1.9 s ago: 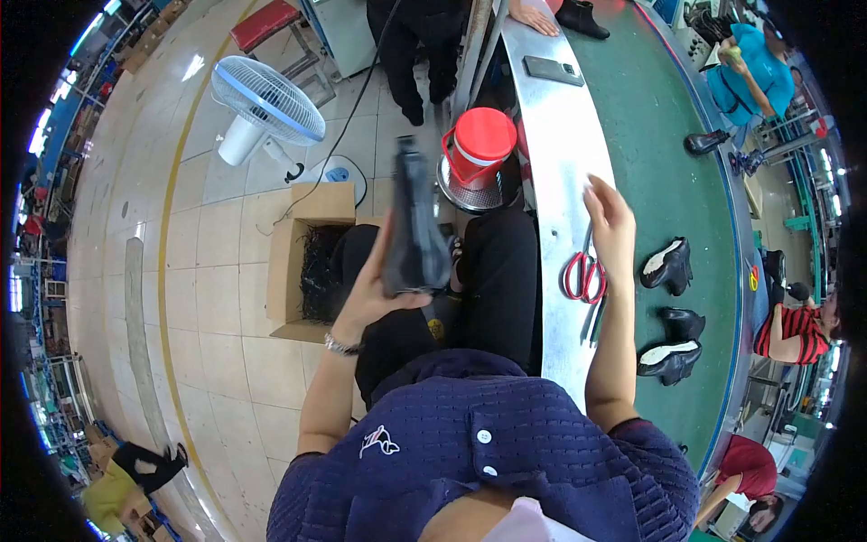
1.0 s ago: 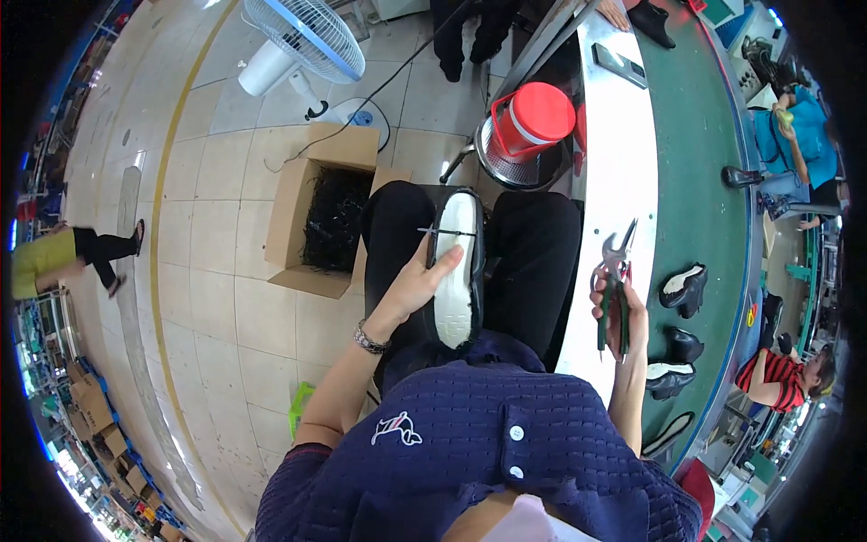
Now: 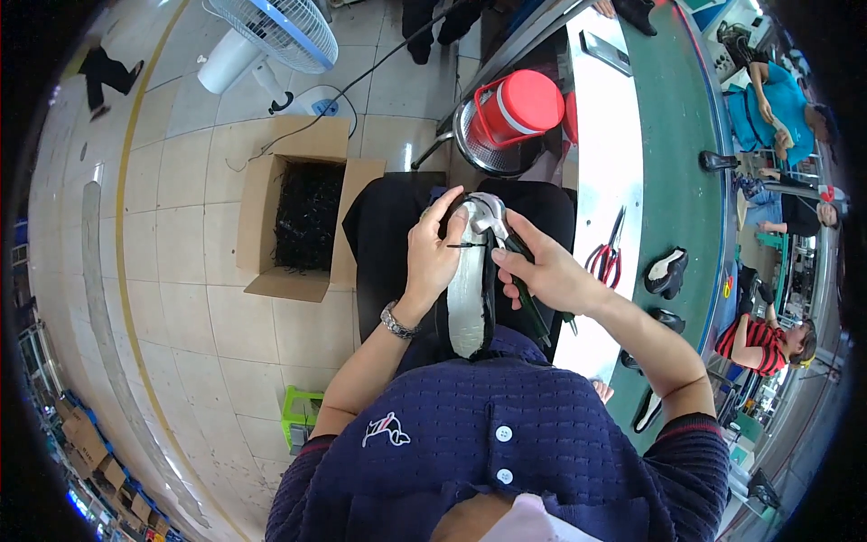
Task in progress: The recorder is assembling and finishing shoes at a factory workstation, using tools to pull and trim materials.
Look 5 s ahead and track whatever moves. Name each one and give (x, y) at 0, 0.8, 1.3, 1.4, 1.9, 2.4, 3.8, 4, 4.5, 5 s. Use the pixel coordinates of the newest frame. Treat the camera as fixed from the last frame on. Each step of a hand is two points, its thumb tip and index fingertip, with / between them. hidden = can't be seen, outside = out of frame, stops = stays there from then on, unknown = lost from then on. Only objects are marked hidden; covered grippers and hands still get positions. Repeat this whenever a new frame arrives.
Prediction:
black ankle boot with white insole: (469, 280) (466, 282) (466, 280) (466, 279) (463, 284) (439, 296) (436, 273) (438, 270) (443, 284) (469, 278)
green-handled lasting pliers: (507, 255) (504, 238) (510, 242) (511, 242) (503, 212) (454, 222) (595, 179) stops
red-handled scissors: (608, 253) (608, 253) (608, 253) (608, 253) (608, 253) (608, 253) (612, 256) (610, 261) (608, 279) (561, 342)
left hand: (463, 212)/(460, 191) (465, 206)/(463, 194) (463, 207)/(463, 193) (464, 206)/(463, 190) (457, 216)/(455, 192) (437, 232)/(437, 200) (412, 189)/(448, 194) (410, 207)/(436, 190) (433, 246)/(415, 206) (452, 246)/(444, 228)
right hand: (496, 260)/(492, 219) (516, 267)/(512, 220) (515, 274)/(512, 222) (523, 269)/(516, 218) (508, 245)/(510, 177) (481, 256)/(455, 197) (585, 262)/(607, 256) (575, 275)/(597, 270) (579, 283)/(573, 264) (564, 342)/(519, 350)

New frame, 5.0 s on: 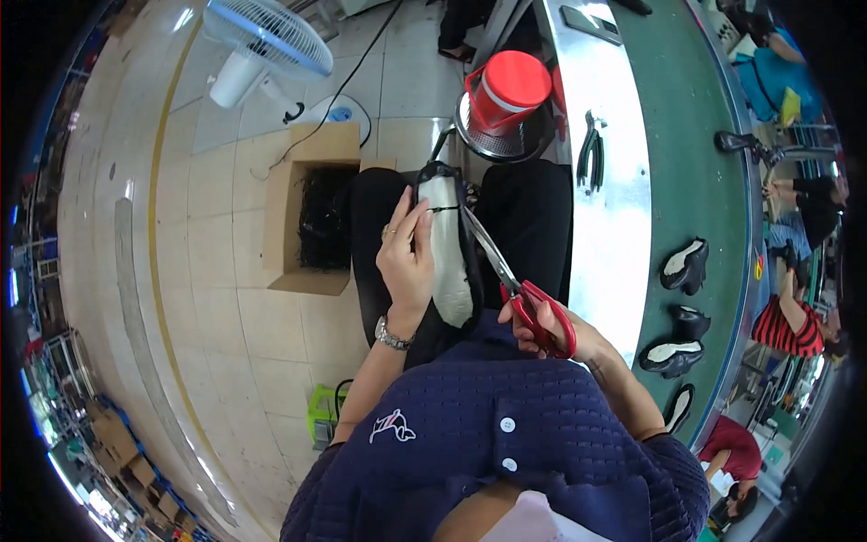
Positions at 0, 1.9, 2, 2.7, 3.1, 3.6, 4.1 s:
black ankle boot with white insole: (448, 247) (489, 164) (491, 162) (496, 171) (504, 173) (507, 172) (495, 177)
green-handled lasting pliers: (591, 150) (616, 183) (615, 187) (533, 169) (546, 174) (578, 126) (558, 146)
red-handled scissors: (520, 293) (622, 274) stops
left hand: (427, 216)/(420, 200) (510, 153)/(504, 130) (509, 145)/(502, 127) (493, 202)/(488, 136) (494, 203)/(497, 154) (508, 197)/(508, 155) (505, 198)/(504, 158)
right hand: (542, 304)/(504, 320) (609, 179)/(607, 165) (607, 187)/(607, 166) (535, 197)/(524, 163) (551, 205)/(541, 161) (560, 162)/(566, 113) (556, 165)/(557, 120)

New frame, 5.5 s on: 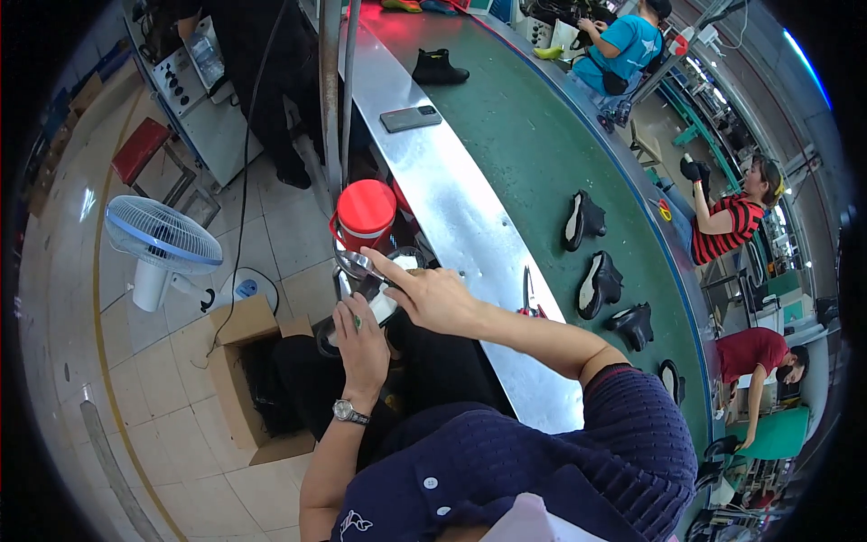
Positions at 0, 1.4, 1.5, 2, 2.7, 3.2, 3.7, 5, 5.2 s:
black ankle boot with white insole: (373, 302) (370, 301) (365, 321) (354, 375) (359, 375) (365, 370) (359, 385) (352, 379) (357, 376)
green-handled lasting pliers: (373, 272) (373, 308) (375, 285) (364, 368) (371, 395) (384, 393) (313, 346) (376, 388) (376, 392)
left hand: (375, 327)/(355, 295) (358, 342)/(337, 305) (356, 349)/(334, 303) (349, 391)/(335, 387) (356, 406)/(346, 395) (346, 367)/(338, 342) (346, 369)/(332, 343) (321, 396)/(334, 364) (335, 390)/(336, 361)
right hand: (393, 295)/(373, 249) (387, 318)/(362, 283) (395, 302)/(371, 271) (392, 382)/(362, 345) (405, 398)/(355, 385) (412, 404)/(365, 383) (346, 349)/(295, 329) (395, 382)/(349, 399) (404, 381)/(348, 412)

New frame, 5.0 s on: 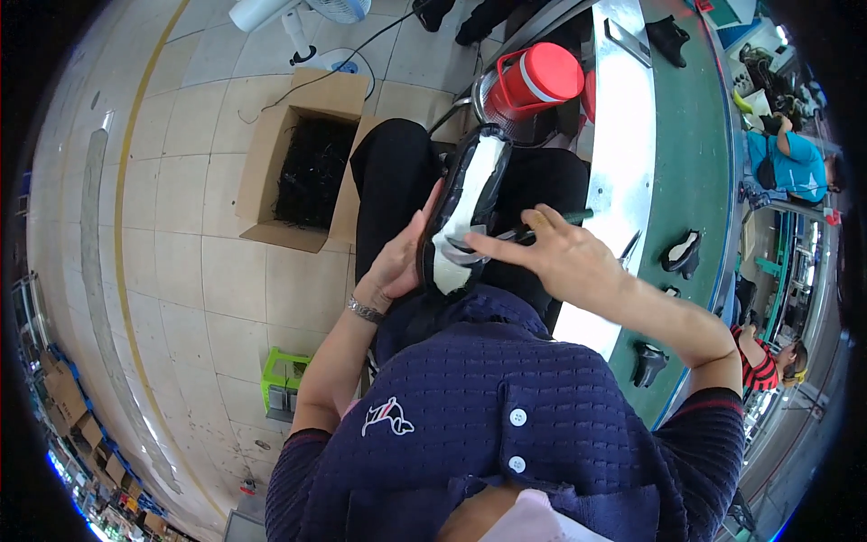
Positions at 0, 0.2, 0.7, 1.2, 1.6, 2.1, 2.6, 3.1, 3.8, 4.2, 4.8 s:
black ankle boot with white insole: (463, 213) (467, 216) (453, 218) (462, 226) (473, 224) (492, 216) (510, 215) (505, 254) (571, 272) (564, 265) (587, 237)
green-handled lasting pliers: (501, 240) (498, 244) (464, 231) (472, 213) (460, 265) (450, 254) (474, 175) (569, 187) (534, 261) (506, 263) (538, 285)
left hand: (423, 208)/(448, 184) (444, 212)/(451, 183) (472, 256)/(446, 185) (446, 232)/(441, 201) (477, 285)/(444, 197) (472, 287)/(439, 205) (472, 284)/(444, 202) (506, 224)/(467, 161) (499, 266)/(502, 196) (478, 199)/(481, 192) (509, 188)/(504, 195)
right hand: (521, 248)/(467, 233) (527, 253)/(455, 245) (495, 243)/(451, 196) (495, 239)/(469, 188) (492, 274)/(443, 245) (494, 271)/(448, 233) (506, 207)/(480, 151) (576, 201)/(558, 186) (541, 260)/(527, 260) (511, 246)/(493, 267) (539, 257)/(532, 291)

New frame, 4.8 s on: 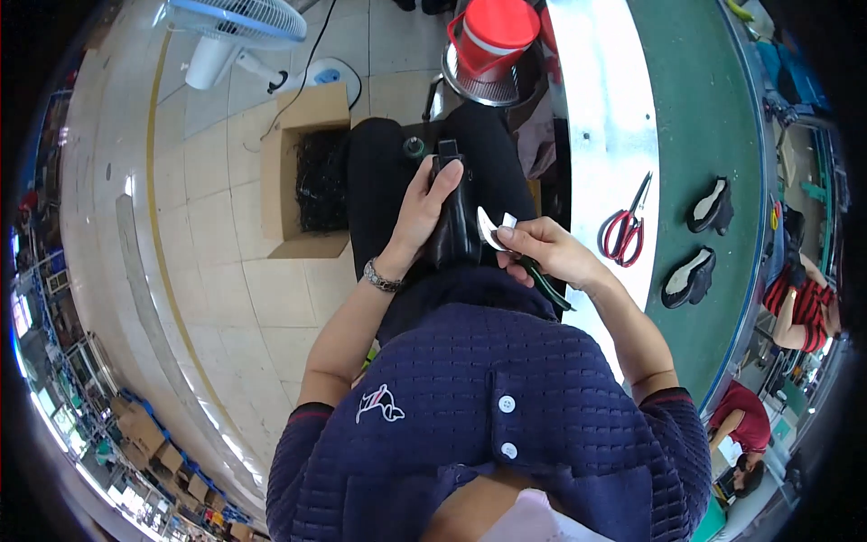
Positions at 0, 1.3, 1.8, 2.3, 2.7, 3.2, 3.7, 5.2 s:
black ankle boot with white insole: (452, 217) (444, 200) (603, 159) (715, 126) (705, 147) stops
green-handled lasting pliers: (520, 257) (615, 188) (652, 210) stops
black ankle boot with white insole: outside outside outside outside outside outside outside (673, 18)
left hand: (455, 165)/(458, 172) (378, 128)/(423, 138) outside unknown
right hand: (498, 231)/(504, 267) (603, 196)/(611, 182) (599, 218)/(614, 152) (674, 135)/(686, 132) (622, 135)/(628, 124) (623, 134)/(628, 121) (622, 125)/(626, 114) (691, 23)/(694, 25)

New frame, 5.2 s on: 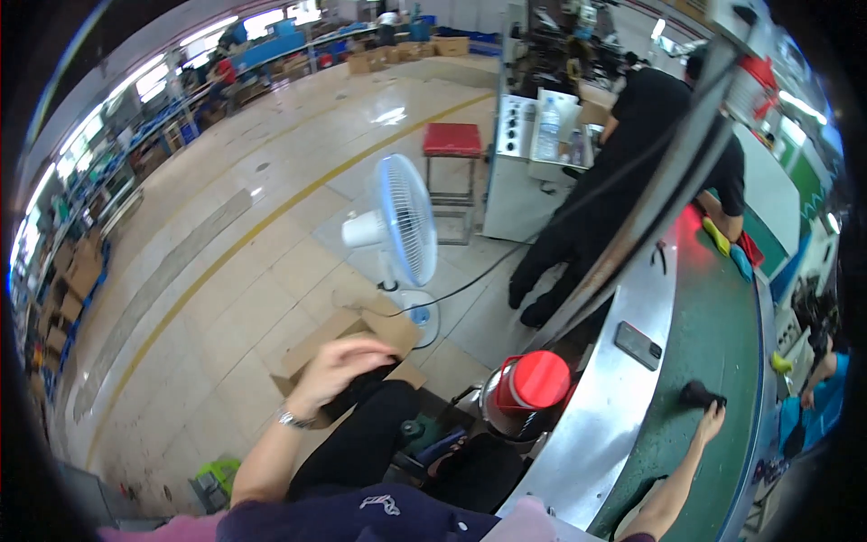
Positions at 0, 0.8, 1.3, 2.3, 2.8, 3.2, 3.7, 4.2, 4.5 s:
green-handled lasting pliers: outside outside outside outside outside outside (537, 538) (452, 500) (416, 461)
black ankle boot with white insole: (700, 397) (673, 521) outside (525, 541) (529, 534) (506, 530) (359, 442) (372, 458) (358, 445)
left hand: (374, 364)/(386, 355) outside (472, 540)/(545, 479) (472, 532)/(539, 474) (479, 538)/(520, 498) (467, 528)/(533, 460) (342, 388)/(369, 402) (408, 423)/(419, 429) (413, 424)/(418, 404)
right hand: (715, 401)/(718, 402) (726, 512)/(716, 522) (571, 515)/(590, 492) (515, 535)/(554, 504) (505, 531)/(522, 506) (497, 521)/(523, 493) (526, 539)/(551, 535) (443, 510)/(471, 479) (414, 466)/(438, 443)

